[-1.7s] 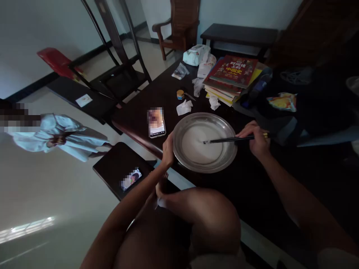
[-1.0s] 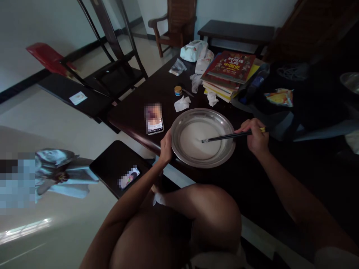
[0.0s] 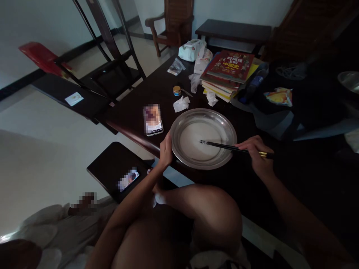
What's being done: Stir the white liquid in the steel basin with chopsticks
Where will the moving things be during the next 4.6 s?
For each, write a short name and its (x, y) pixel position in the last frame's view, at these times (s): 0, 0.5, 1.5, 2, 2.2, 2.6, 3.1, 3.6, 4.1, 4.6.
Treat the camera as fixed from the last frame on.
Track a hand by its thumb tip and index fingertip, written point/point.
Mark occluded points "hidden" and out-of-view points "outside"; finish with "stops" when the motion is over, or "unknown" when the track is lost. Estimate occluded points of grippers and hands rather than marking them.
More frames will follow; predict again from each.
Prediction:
black chopsticks with gold bands: (237, 149) (231, 152) (229, 151) (235, 154) (233, 150) (235, 152) (229, 152) (234, 153) (230, 151) (233, 153)
right hand: (246, 144)/(237, 151) (240, 149)/(232, 154) (236, 151)/(231, 155) (242, 147)/(234, 154) (240, 148)/(233, 153) (242, 147)/(233, 154) (237, 150)/(231, 156) (240, 149)/(232, 156) (235, 151)/(230, 155) (240, 150)/(231, 156)

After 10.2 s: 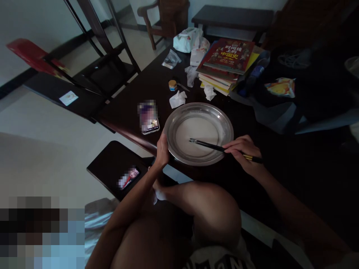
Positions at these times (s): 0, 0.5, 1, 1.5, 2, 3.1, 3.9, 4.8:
right hand: (231, 149)/(226, 154) (234, 149)/(227, 154) (231, 149)/(226, 154) (233, 150)/(227, 155) (230, 150)/(224, 154) (238, 145)/(229, 152) (232, 150)/(226, 155) (234, 148)/(227, 153)

